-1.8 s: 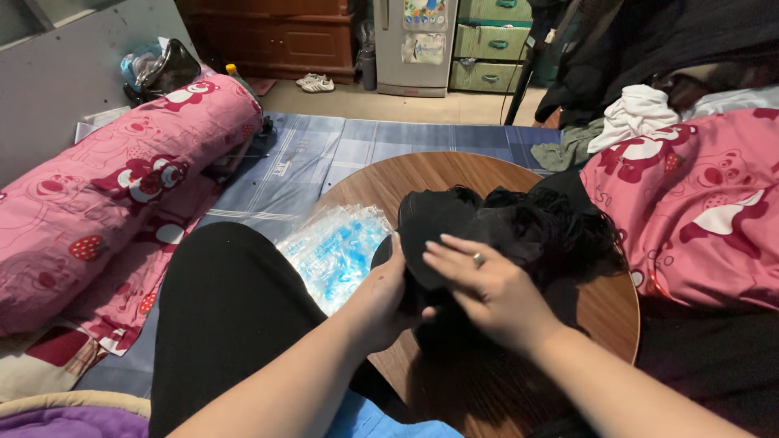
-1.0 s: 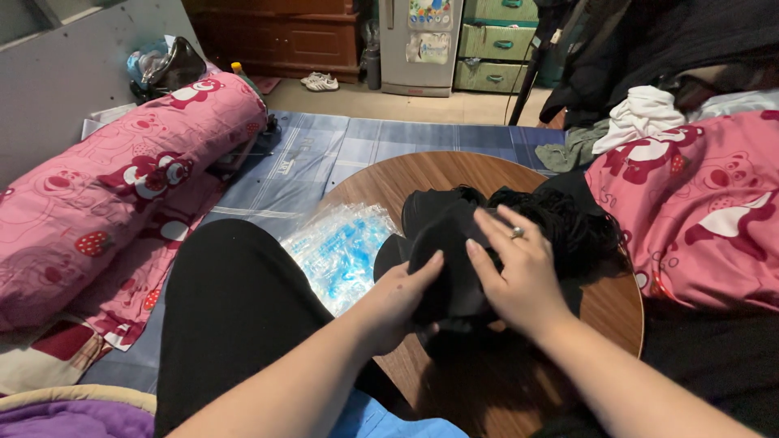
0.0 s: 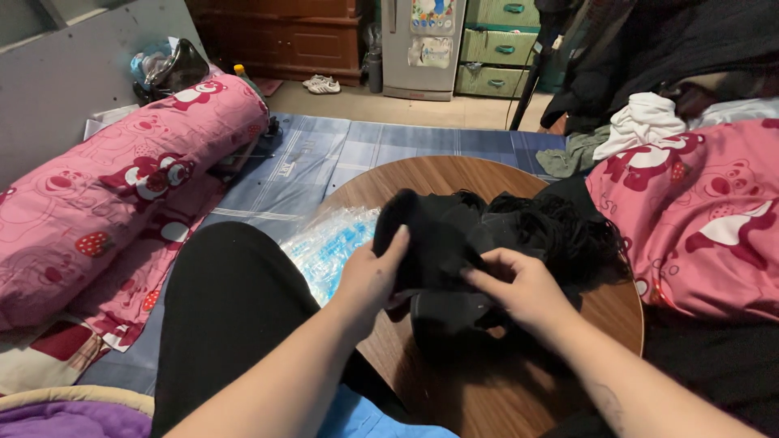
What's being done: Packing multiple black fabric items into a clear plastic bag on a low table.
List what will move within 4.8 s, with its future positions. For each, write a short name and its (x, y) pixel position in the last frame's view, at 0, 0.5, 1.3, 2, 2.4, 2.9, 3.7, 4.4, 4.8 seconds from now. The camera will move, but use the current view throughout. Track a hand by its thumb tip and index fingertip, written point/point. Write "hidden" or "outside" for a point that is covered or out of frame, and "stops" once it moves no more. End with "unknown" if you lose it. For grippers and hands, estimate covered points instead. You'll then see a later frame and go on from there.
stack of black fabric masks: (424, 243) (356, 227) (366, 237) (390, 242) (415, 255) (441, 270) (447, 275) (449, 285) (453, 268)
black fabric mask: (450, 316) (417, 292) (434, 308) (446, 238) (459, 232) (448, 255) hidden hidden hidden
left hand: (408, 229)/(408, 261) (341, 215)/(354, 228) (352, 222)/(366, 241) (391, 228)/(393, 255) (441, 240)/(436, 270) (399, 218)/(437, 252) (455, 264)/(458, 281) (470, 294)/(452, 301) (459, 273)/(442, 291)
right hand: (467, 278)/(468, 269) (427, 339)/(427, 303) (424, 327)/(432, 283) (463, 265)/(465, 245) (479, 237)/(484, 219) (463, 266)/(465, 229) (461, 256)/(462, 230) (457, 262)/(445, 246) (449, 269)/(471, 215)

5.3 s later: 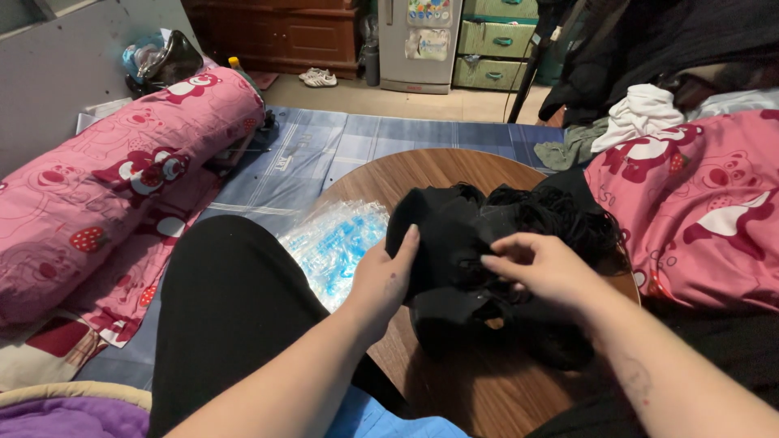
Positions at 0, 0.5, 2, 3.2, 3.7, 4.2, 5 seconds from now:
stack of black fabric masks: (436, 246) (419, 248) (383, 237) (416, 259) (425, 257) (428, 258) (453, 274)
black fabric mask: (453, 316) (453, 316) (432, 300) (476, 220) (436, 239) hidden hidden
left hand: (419, 220)/(422, 250) (407, 225)/(412, 255) (362, 220)/(380, 243) (410, 235)/(411, 263) (398, 219)/(431, 253) (425, 234)/(436, 255) (470, 270)/(455, 286)
right hand: (485, 264)/(493, 250) (501, 332)/(538, 320) (455, 324)/(436, 310) (505, 218)/(509, 204) (447, 273)/(419, 268) (452, 277)/(418, 274) (467, 247)/(467, 206)

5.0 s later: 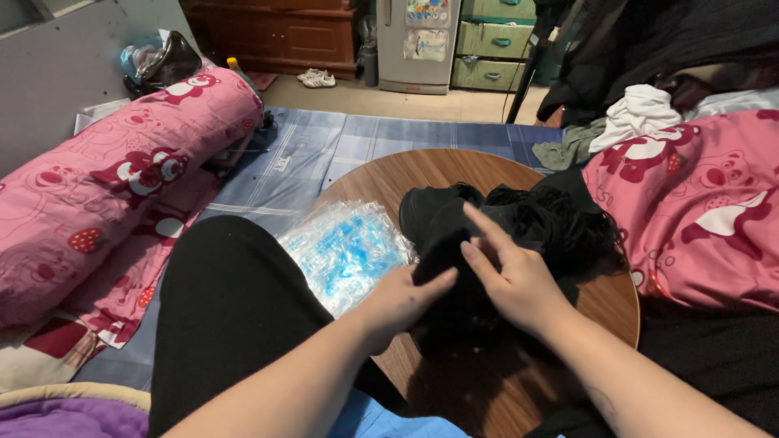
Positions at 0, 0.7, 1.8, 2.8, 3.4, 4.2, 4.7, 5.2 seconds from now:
stack of black fabric masks: (453, 274) (455, 274) (474, 296) (478, 299) (463, 296) (472, 280) (465, 297) (472, 295)
clear plastic bag: hidden hidden (347, 250) (350, 249) (446, 241) (456, 223) (441, 232) (439, 232)
left hand: (469, 270)/(454, 286) (459, 259)/(447, 289) (377, 285)/(359, 272) (375, 274)/(362, 292) (450, 282)/(451, 279) (431, 253)/(437, 259) (416, 236)/(418, 256) (420, 250)/(406, 216)
right hand: (466, 247)/(466, 206) (457, 275)/(463, 229) (475, 265)/(469, 261) (472, 274)/(467, 269) (472, 253)/(454, 251) (478, 242)/(467, 253) (470, 261)/(462, 271) (475, 255)/(466, 264)

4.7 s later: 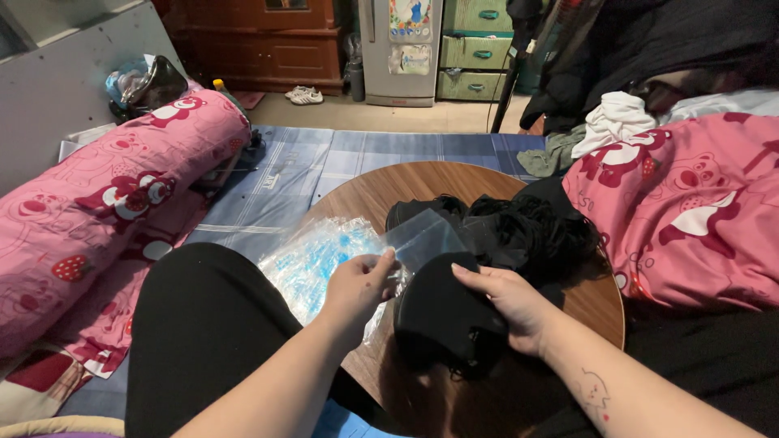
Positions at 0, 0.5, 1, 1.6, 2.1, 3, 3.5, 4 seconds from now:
stack of black fabric masks: (450, 307) (457, 305) (459, 305) (459, 308) (460, 304) (465, 315) (440, 301) (436, 304)
clear plastic bag: (424, 243) (422, 244) (422, 246) (425, 253) (418, 261) (432, 254) (422, 237) (423, 244)
left hand: (399, 249)/(403, 268) (403, 262)/(388, 229) (399, 271)/(408, 245) (368, 240)/(369, 251) (363, 236)/(378, 261) (374, 235)/(387, 238) (409, 250)/(418, 248) (423, 260)/(431, 260)
right hand: (453, 271)/(446, 281) (457, 265)/(450, 274) (463, 266)/(458, 274) (459, 271)/(454, 281) (464, 266)/(461, 275) (455, 281)/(455, 286) (430, 299)/(432, 287) (442, 311)/(438, 297)

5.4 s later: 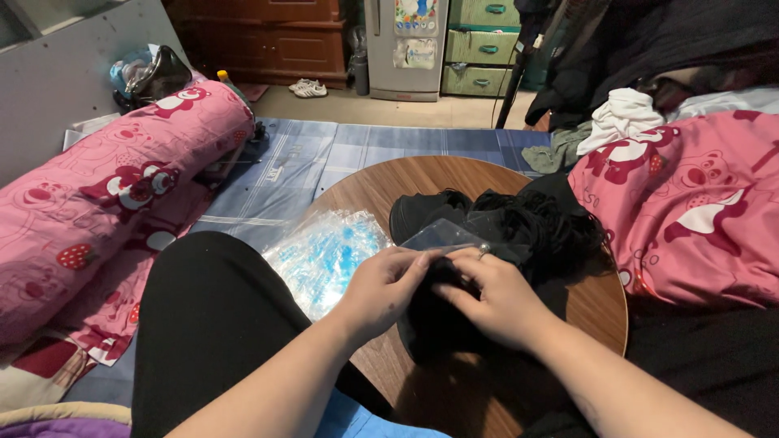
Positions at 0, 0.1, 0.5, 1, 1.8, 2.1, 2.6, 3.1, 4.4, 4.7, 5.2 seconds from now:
stack of black fabric masks: (443, 304) (443, 304) (448, 303) (459, 300) (467, 299) (470, 302) (462, 300) (467, 299) (449, 288) (445, 294) (441, 287)
clear plastic bag: (448, 241) (447, 241) (442, 240) (434, 231) (431, 230) (434, 232) (437, 240) (449, 251) (463, 288) (463, 294) (457, 281)
left hand: (431, 254)/(440, 256) (430, 254)/(439, 257) (424, 248)/(436, 242) (432, 250)/(441, 236) (439, 260)/(449, 244) (453, 273)/(459, 254) (446, 267)/(450, 252) (472, 285)/(484, 270) (398, 245)/(391, 246) (417, 255)/(407, 275) (436, 253)/(423, 275)
right hand: (443, 292)/(447, 279) (441, 289)/(442, 274) (439, 280)/(440, 265) (451, 252)/(448, 255) (457, 256)/(451, 267) (462, 257)/(461, 258) (441, 263)/(441, 263) (458, 277)/(460, 266) (434, 281)/(446, 264) (442, 295)/(440, 286) (461, 269)/(460, 279)

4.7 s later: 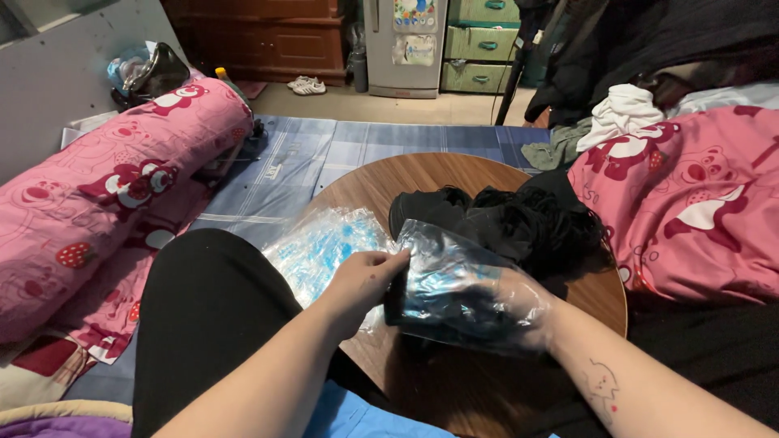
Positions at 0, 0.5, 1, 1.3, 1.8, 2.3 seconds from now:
stack of black fabric masks: (444, 292) (440, 284) (419, 234) (456, 250) (453, 287) (443, 265)
clear plastic bag: (463, 292) (456, 278) (425, 231) (460, 250) (455, 283) (443, 265)
left hand: (417, 253)/(407, 273) (435, 251)/(423, 273) (381, 223)/(390, 223) (426, 249)/(422, 253) (441, 273)/(437, 280) (428, 247)/(422, 253)
right hand: (441, 292)/(439, 284) (461, 266)/(460, 276) (450, 298)/(432, 269) (476, 240)/(469, 243) (455, 260)/(455, 266) (513, 231)/(481, 258)

